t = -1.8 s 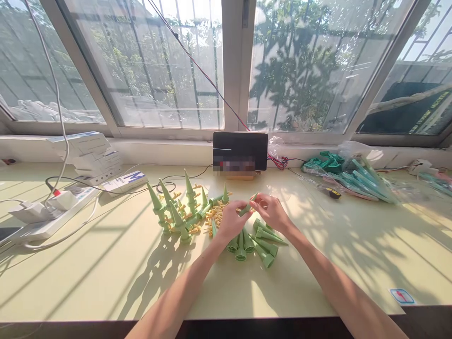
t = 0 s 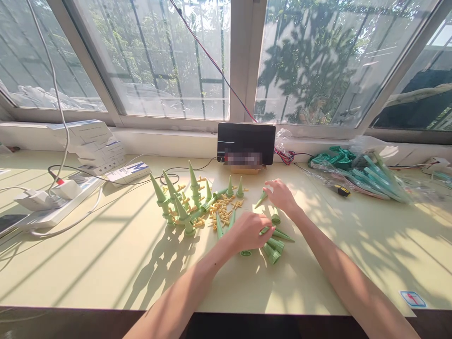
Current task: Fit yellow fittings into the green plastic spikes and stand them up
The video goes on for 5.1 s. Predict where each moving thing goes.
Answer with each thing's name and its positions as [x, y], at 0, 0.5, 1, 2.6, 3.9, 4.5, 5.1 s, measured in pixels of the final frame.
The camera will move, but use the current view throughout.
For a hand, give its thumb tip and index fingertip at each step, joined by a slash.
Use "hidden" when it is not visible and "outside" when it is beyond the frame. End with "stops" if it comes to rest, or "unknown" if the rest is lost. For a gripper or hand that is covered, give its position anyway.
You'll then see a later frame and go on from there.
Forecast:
green plastic spike: [261, 200] [264, 201] [268, 192] [230, 179] [253, 197] [256, 194] [256, 195]
left hand: [271, 228]/[265, 237] [270, 226]/[263, 235] [255, 200]/[256, 201] [234, 181]/[232, 186] [256, 194]/[250, 199] [258, 197]/[257, 199] [256, 197]/[256, 201]

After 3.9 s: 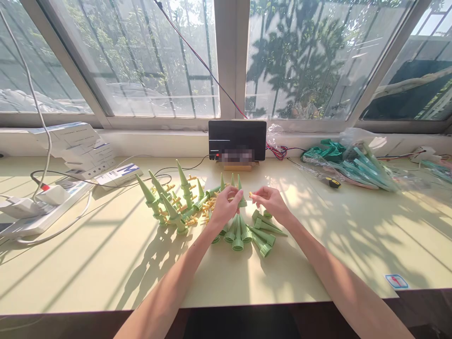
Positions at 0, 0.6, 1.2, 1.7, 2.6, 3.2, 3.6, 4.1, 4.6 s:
green plastic spike: [241, 194] [244, 191] [244, 191] [241, 190] [245, 190] [243, 189] [246, 189] stops
left hand: [246, 190]/[241, 196] [248, 193]/[248, 196] [247, 193]/[247, 198] [246, 192]/[244, 197] [249, 196]/[245, 199] [248, 194]/[245, 197] [252, 201]/[250, 192] [251, 202]/[251, 191] [252, 201]/[253, 201]
right hand: [250, 195]/[256, 198] [253, 195]/[253, 192] [250, 198]/[253, 199] [252, 197]/[251, 197] [253, 196]/[256, 207] [252, 195]/[253, 207] [254, 194]/[257, 206] [255, 196]/[260, 206] [255, 196]/[261, 207]

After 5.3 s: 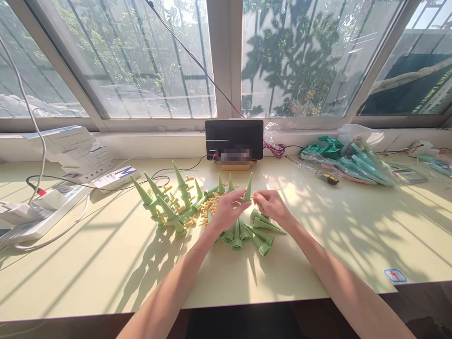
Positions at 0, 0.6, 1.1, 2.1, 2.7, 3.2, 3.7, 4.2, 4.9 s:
green plastic spike: [249, 189] [248, 188] [248, 189] [246, 188] [249, 188] [248, 188] [241, 196] [238, 203] [239, 201]
left hand: [251, 203]/[250, 190] [253, 202]/[252, 193] [252, 203]/[250, 189] [250, 199]/[252, 193] [250, 199]/[255, 205] [250, 199]/[255, 204] [245, 205]/[241, 211] [243, 205]/[236, 213] [259, 219]/[255, 226]
right hand: [254, 194]/[259, 206] [255, 194]/[261, 206] [255, 194]/[258, 205] [252, 196]/[258, 206] [252, 199]/[255, 206] [250, 199]/[253, 205] [253, 193]/[255, 202] [253, 194]/[256, 204] [247, 188]/[247, 191]

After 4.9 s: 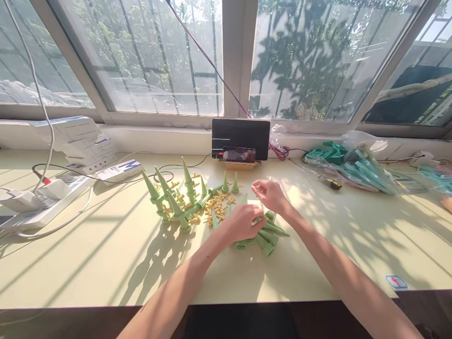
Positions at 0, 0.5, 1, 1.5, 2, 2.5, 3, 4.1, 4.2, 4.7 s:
green plastic spike: [244, 200] hidden hidden hidden [246, 197] [243, 198] [243, 200] [249, 189] stops
left hand: [263, 219]/[259, 225] [266, 228]/[258, 235] [266, 226]/[259, 234] [247, 190]/[246, 198] [250, 195]/[250, 201] [246, 199]/[243, 199] [247, 204]/[242, 205] [251, 194]/[247, 192] [251, 195]/[248, 192] [253, 197]/[247, 190]

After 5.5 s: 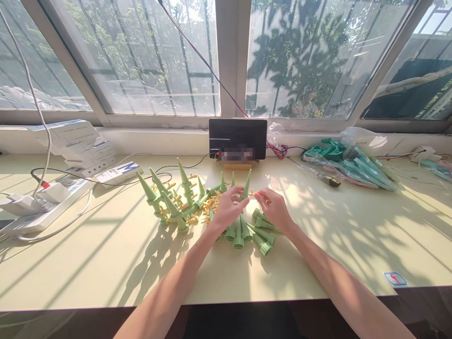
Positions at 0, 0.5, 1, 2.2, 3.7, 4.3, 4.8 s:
right hand: [256, 194]/[256, 200] [254, 195]/[255, 196] [257, 193]/[257, 203] [256, 197]/[259, 207] [258, 195]/[259, 207] [257, 193]/[258, 204] [248, 183]/[247, 186]

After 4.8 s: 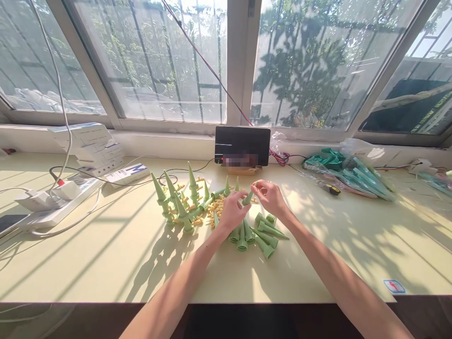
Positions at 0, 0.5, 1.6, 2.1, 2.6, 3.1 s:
green plastic spike: [271, 219] [271, 219] [270, 213] [269, 202] [261, 201] [261, 199]
left hand: [250, 205]/[250, 196] [244, 201]/[244, 196] [248, 202]/[249, 203] [256, 199]/[257, 203] [264, 211]/[261, 208] [262, 206]/[259, 204]
right hand: [252, 187]/[252, 191] [246, 184]/[250, 189] [267, 212]/[265, 211] [266, 206]/[265, 196] [261, 215]/[259, 196] [259, 213]/[261, 194]

